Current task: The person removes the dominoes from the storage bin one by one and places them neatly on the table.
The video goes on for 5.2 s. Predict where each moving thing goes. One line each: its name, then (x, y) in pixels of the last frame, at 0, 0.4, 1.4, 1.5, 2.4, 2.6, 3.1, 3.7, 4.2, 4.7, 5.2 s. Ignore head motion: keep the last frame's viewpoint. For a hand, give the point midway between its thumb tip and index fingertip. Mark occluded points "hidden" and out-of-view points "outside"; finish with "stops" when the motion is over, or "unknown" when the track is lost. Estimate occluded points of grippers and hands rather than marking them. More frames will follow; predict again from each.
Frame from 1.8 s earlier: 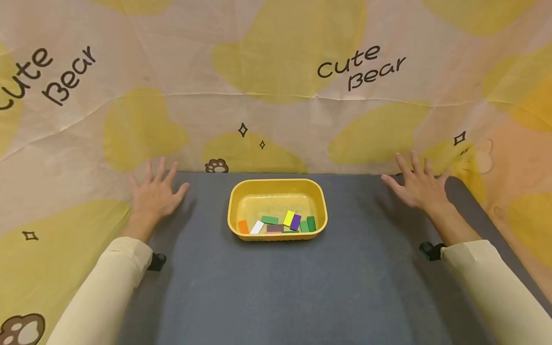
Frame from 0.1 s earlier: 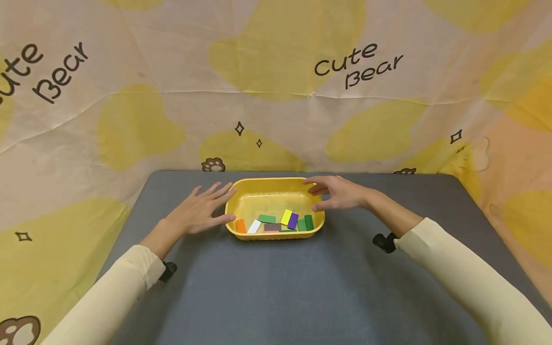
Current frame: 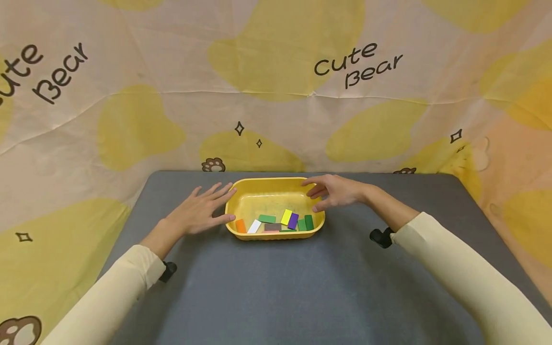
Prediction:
right hand: (304, 198) (302, 198) (294, 208) (294, 209) (300, 219) (301, 219) (300, 221) (295, 224) (294, 229) stops

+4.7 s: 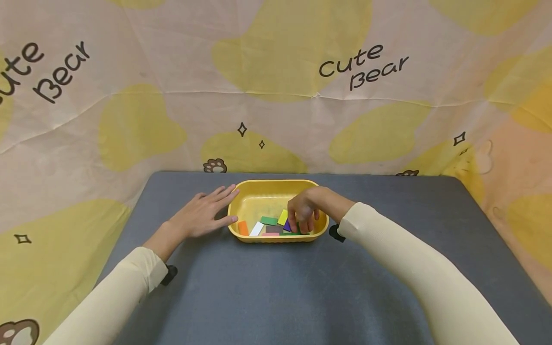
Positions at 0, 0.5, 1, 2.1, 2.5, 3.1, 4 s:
dark green domino: hidden hidden hidden (310, 211) (320, 198) (345, 195) (342, 200)
right hand: (297, 234) (296, 235) (295, 236) (306, 209) (315, 197) (338, 193) (339, 195)

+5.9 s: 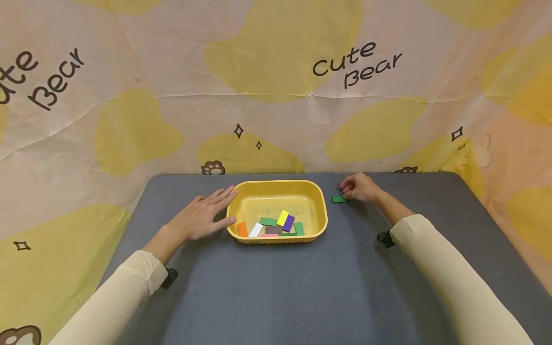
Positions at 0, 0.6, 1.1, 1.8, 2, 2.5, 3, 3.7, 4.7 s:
right hand: (340, 193) (328, 180) (309, 184) (298, 204) (297, 210) (292, 221) (290, 226) (291, 227) (300, 222)

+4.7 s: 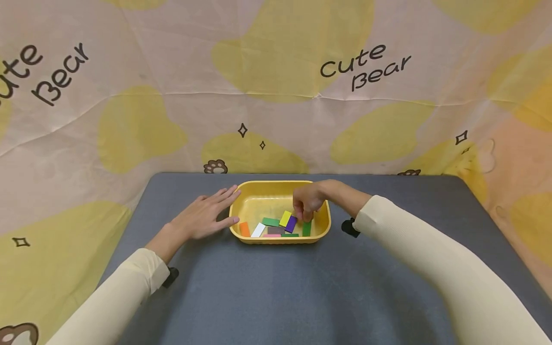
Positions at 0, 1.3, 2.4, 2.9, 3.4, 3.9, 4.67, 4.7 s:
light green domino: (307, 228) (343, 186) (359, 198) stops
right hand: (303, 222) (342, 183) (360, 195) (361, 197) stops

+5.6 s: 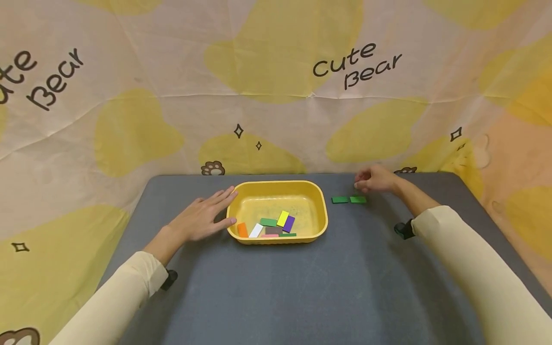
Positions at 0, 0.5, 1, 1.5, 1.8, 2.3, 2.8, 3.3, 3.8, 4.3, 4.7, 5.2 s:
right hand: (352, 186) (312, 185) (298, 193) (295, 201) (292, 208) (285, 218) (280, 222) (279, 225) (281, 225) (284, 227) (285, 228) (291, 216)

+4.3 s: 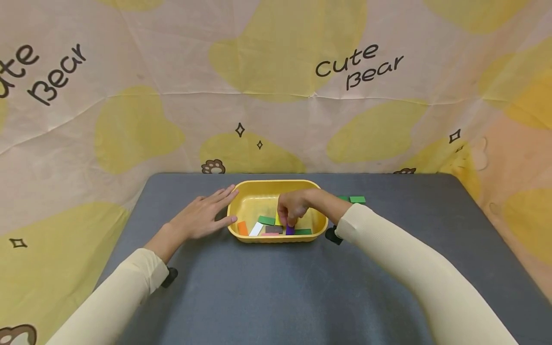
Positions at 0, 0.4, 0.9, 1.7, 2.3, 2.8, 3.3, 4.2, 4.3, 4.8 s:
purple domino: (290, 230) (290, 230) (293, 222) (323, 190) (341, 193) (343, 206) stops
right hand: (285, 227) (286, 228) (292, 215) (322, 185) (343, 190) (346, 203) (344, 205) stops

